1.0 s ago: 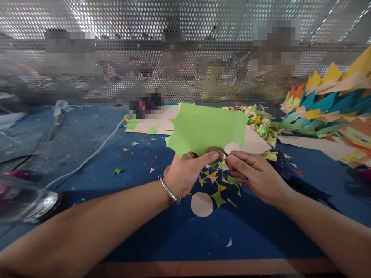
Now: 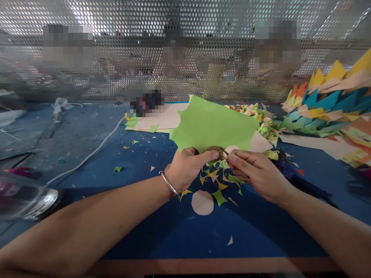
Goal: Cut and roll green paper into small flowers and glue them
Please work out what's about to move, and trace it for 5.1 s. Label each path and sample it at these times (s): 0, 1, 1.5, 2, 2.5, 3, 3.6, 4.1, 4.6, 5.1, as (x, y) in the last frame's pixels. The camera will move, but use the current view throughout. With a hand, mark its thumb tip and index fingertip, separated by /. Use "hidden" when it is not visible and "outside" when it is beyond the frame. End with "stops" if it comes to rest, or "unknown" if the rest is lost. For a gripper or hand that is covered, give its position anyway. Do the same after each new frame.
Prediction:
green paper sheet: (212, 127) (217, 129) (216, 127) (225, 130) (224, 128) (231, 132) (226, 146) (222, 131) (224, 124) (214, 128)
brown round template: (214, 152) (212, 152) (212, 151) (214, 155) (214, 154) (214, 154) (213, 153) (214, 161) (212, 150) (209, 148)
left hand: (225, 152)/(224, 151) (224, 153)/(222, 154) (222, 152)/(220, 152) (225, 158)/(222, 158) (225, 158)/(222, 158) (222, 159)/(221, 157) (222, 158)/(223, 156) (231, 167)/(223, 162) (221, 149)/(220, 151) (219, 147)/(217, 149)
right hand: (228, 156)/(235, 171) (228, 159)/(225, 166) (227, 158)/(232, 172) (226, 157)/(235, 171) (227, 157)/(233, 171) (227, 158)/(235, 172) (226, 160)/(237, 173) (223, 161)/(226, 161) (230, 156)/(228, 165) (228, 153)/(227, 169)

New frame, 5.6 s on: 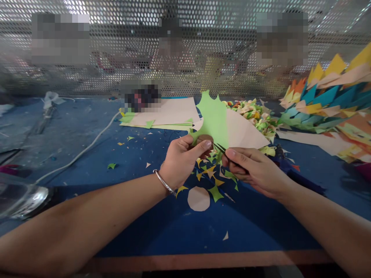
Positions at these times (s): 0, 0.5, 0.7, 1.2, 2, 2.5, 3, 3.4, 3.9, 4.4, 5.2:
green paper sheet: (213, 120) (223, 121) (228, 124) (232, 127) (240, 133) (242, 134) (245, 136) (249, 138) (252, 139) stops
brown round template: (205, 143) (209, 146) (211, 149) (213, 153) (213, 154) (214, 154) (216, 155) (216, 154) (216, 153) (217, 154) (218, 156)
left hand: (214, 143)/(211, 147) (218, 147)/(214, 154) (221, 150)/(218, 156) (225, 156)/(217, 157) (223, 160)/(220, 160) (224, 159)/(222, 160) (226, 161)/(225, 162) (228, 161)/(226, 162) (227, 160)/(227, 162) (224, 161)/(222, 163) (226, 164)/(216, 168)
right hand: (226, 149)/(226, 168) (226, 149)/(227, 168) (226, 149)/(227, 168) (225, 151)/(231, 170) (225, 155)/(235, 172) (225, 154)/(235, 171) (227, 155)/(237, 173) (228, 154)/(239, 172) (229, 155)/(240, 172) (228, 155)/(243, 172) (228, 157)/(248, 172)

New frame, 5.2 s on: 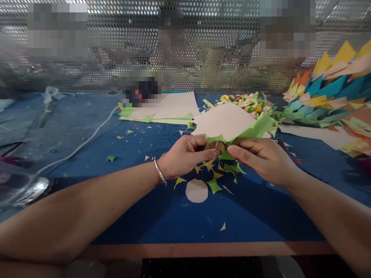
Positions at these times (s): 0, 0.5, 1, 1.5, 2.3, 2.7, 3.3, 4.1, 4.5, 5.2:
green paper sheet: (253, 131) (254, 134) (253, 140) (254, 140) (243, 136) (240, 135) (216, 148) (215, 152) stops
brown round template: (216, 148) (217, 148) (217, 152) (216, 153) (215, 158) (214, 155) (214, 158) (214, 162) stops
left hand: (224, 155)/(214, 160) (227, 156)/(209, 163) (223, 160)/(220, 162) (221, 163)/(217, 165) (218, 168)/(218, 173) (219, 167)/(216, 172) (218, 170)/(208, 176) (216, 175)/(220, 180) stops
right hand: (226, 148)/(247, 164) (228, 149)/(249, 163) (227, 152)/(245, 164) (226, 155)/(246, 166) (225, 160)/(243, 167) (226, 157)/(246, 167) (224, 161)/(235, 170) (223, 163)/(236, 171) (223, 167)/(236, 174) (222, 163)/(233, 169)

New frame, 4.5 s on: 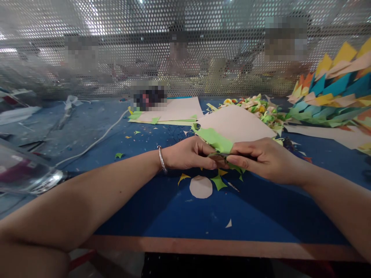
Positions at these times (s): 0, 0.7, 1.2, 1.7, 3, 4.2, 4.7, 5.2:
small dark scissors: hidden (225, 149) (236, 141) (233, 147) (231, 149) hidden hidden hidden
brown round template: (217, 157) (216, 157) (209, 165) (206, 163) (181, 150) hidden hidden hidden
pale pink paper circle: (201, 187) (201, 187) (201, 187) (201, 187) (204, 187) (219, 149) (221, 150) (222, 150)
green paper circle: hidden hidden (222, 145) hidden (208, 170) stops
left hand: (217, 169)/(226, 173) (217, 169)/(224, 173) (214, 154)/(212, 152) (212, 168)/(211, 162) (209, 194)/(201, 184) (224, 149)/(223, 153) (226, 151)/(224, 154) (224, 148)/(222, 152)
right hand: (226, 160)/(241, 169) (226, 157)/(237, 164) (228, 147)/(236, 153) (222, 154)/(237, 155) (224, 156)/(235, 154) (227, 154)/(224, 156) (225, 152)/(230, 157) (222, 151)/(231, 153)

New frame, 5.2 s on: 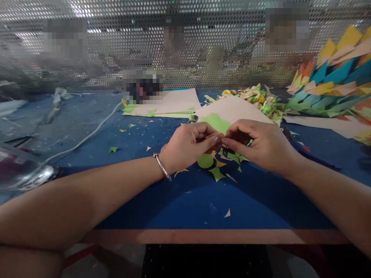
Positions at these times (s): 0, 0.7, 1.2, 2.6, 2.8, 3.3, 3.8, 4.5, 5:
pale pink paper circle: (220, 141) (218, 140) (216, 139) (223, 140) (220, 145) (210, 131) (216, 135) (220, 137) (221, 137)
left hand: (222, 139)/(220, 142) (222, 137)/(218, 141) (222, 144)/(208, 152) (224, 142)/(218, 144) (222, 147)/(220, 149) (216, 130)/(205, 132) (217, 134)/(207, 135) (222, 133)/(225, 138) (222, 143)/(226, 139)
right hand: (220, 142)/(229, 144) (222, 140)/(227, 147) (220, 142)/(225, 149) (227, 145)/(230, 150) (225, 151)/(234, 156) (226, 141)/(222, 140) (221, 146)/(213, 148) (221, 141)/(225, 145) (219, 141)/(225, 145)

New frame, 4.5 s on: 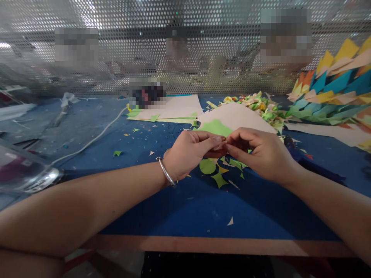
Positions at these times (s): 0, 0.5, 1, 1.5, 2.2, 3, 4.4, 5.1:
pale pink paper circle: (223, 144) (224, 143) (222, 145) (225, 148) (225, 150) (220, 176) (219, 183) (219, 183)
green paper circle: (208, 166) (208, 166) (208, 166) (208, 166) (208, 166) (208, 168) (221, 146) (224, 146)
left hand: (225, 140)/(228, 144) (225, 149)/(229, 145) (220, 148)/(226, 150) (230, 152)/(226, 156) (227, 152)/(222, 162) (210, 170)/(210, 161) (224, 143)/(222, 147) (222, 147)/(221, 148)
right hand: (224, 148)/(227, 152) (222, 148)/(228, 151) (224, 147)/(228, 147) (223, 148)/(232, 153) (222, 150)/(228, 153) (221, 174)/(228, 177) (228, 151)/(230, 155) (226, 148)/(231, 151)

